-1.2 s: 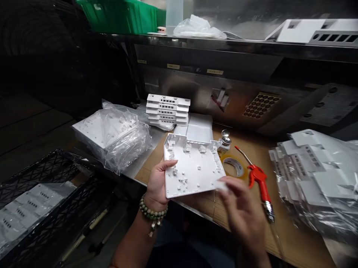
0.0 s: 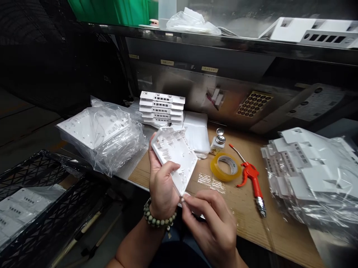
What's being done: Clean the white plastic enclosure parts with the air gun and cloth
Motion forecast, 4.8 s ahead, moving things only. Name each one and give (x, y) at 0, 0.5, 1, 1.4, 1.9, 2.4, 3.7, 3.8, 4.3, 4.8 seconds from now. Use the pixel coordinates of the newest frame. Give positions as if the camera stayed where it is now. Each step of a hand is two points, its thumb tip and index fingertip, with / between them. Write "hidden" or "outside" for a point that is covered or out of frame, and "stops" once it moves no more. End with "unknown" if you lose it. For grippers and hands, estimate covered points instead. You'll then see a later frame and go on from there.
white plastic enclosure cover: (175, 156) (168, 151) (172, 162) (171, 173) (176, 188) (184, 183) (185, 180) (185, 177) (120, 183) (42, 256)
small white cloth: (184, 198) (200, 192) (231, 177) (240, 170) (243, 159) (232, 165) (228, 160) (223, 166) stops
red air gun: (252, 175) (252, 175) (252, 175) (252, 175) (252, 175) (252, 175) (252, 175) (252, 175) (259, 176) outside
left hand: (180, 163)/(151, 135) (174, 161)/(137, 132) (142, 168)/(138, 150) (140, 177)/(140, 156) (148, 197)/(152, 164) (170, 191)/(161, 155) (176, 190)/(164, 149) (165, 182)/(158, 149) (112, 176)/(126, 160) (90, 238)/(106, 215)
right hand: (188, 202)/(185, 198) (204, 195)/(203, 190) (238, 180)/(237, 176) (246, 171)/(245, 168) (249, 161)/(247, 157) (237, 170)/(237, 166) (230, 158)/(231, 155) (232, 164)/(233, 161) (257, 186)/(258, 184) outside/(175, 260)

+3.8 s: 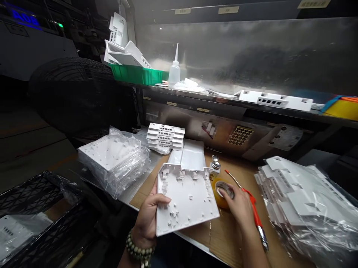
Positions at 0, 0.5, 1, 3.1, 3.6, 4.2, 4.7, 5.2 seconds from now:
white plastic enclosure cover: (186, 198) (128, 203) outside (86, 266) (134, 237) (181, 209) (227, 209) (233, 211)
red air gun: (252, 203) (254, 203) outside outside outside (258, 194) stops
left hand: (170, 200)/(162, 172) (123, 195)/(135, 181) outside/(102, 246) outside unknown
right hand: (227, 189)/(229, 186) (255, 214)/(256, 213) outside outside outside/(204, 267) (244, 199)/(239, 191) (265, 219)/(249, 211) (270, 223)/(255, 214)

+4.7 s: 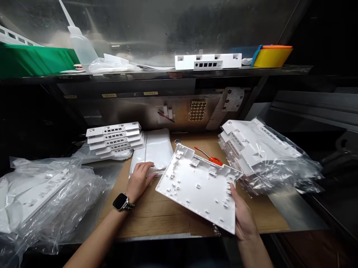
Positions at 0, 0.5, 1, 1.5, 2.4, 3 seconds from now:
white plastic enclosure cover: (199, 188) (203, 187) (170, 201) (172, 160) hidden (180, 178)
left hand: (157, 173)/(153, 167) (153, 164)/(144, 160) (153, 155)/(151, 153) (155, 154)/(154, 155) (147, 153)/(147, 148) (158, 154)/(165, 141)
right hand: (228, 183)/(217, 180) (231, 184)/(222, 179) (199, 178)/(190, 177) (185, 174)/(185, 159) unknown

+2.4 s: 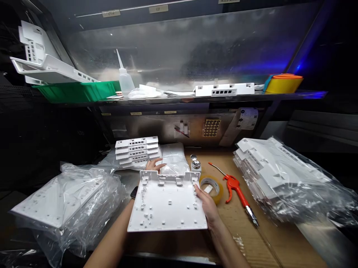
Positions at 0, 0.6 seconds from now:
clear plastic bag: (172, 160) (171, 169)
left hand: (165, 166)/(165, 162) (177, 168)/(183, 156)

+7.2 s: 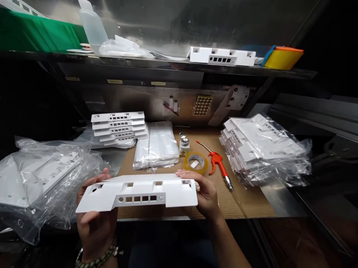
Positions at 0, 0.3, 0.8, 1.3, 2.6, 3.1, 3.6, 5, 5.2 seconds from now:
white plastic enclosure cover: (140, 192) (145, 190) (155, 186) (162, 187) (163, 185) (161, 188) (166, 185) (145, 183) (146, 173)
small white cloth: (195, 164) (195, 164) (195, 164) (195, 164) (195, 164) (195, 164) (195, 164) (193, 164) (192, 156)
right hand: (185, 185)/(182, 176) (190, 184)/(189, 176) (194, 180)/(192, 172) (197, 183)/(196, 174) (216, 188)/(203, 177) (215, 187)/(203, 176) (210, 182)/(206, 167) (194, 163)/(190, 162) (195, 165)/(191, 165)

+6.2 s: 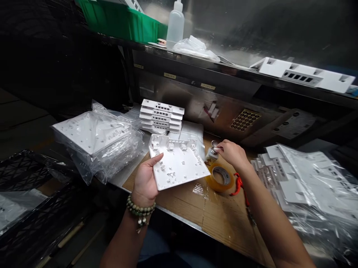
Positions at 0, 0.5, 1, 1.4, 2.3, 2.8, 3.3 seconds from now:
white plastic enclosure cover: (177, 161) (181, 160) (178, 162) (180, 162) (168, 179) (171, 193) (180, 193)
small white cloth: (216, 149) (174, 190) (182, 196) (192, 193) (237, 175) (230, 161) (228, 163)
left hand: (164, 156)/(172, 154) (179, 165)/(165, 140) (179, 165)/(159, 140) (169, 171)/(158, 145) (141, 190)/(144, 157) (140, 206)/(149, 170) (154, 207)/(158, 167)
right hand: (219, 148)/(218, 149) (178, 196)/(175, 189) (181, 196)/(180, 192) (192, 194)/(190, 189) (233, 177)/(231, 174) (231, 162)/(228, 159) (229, 164)/(226, 162)

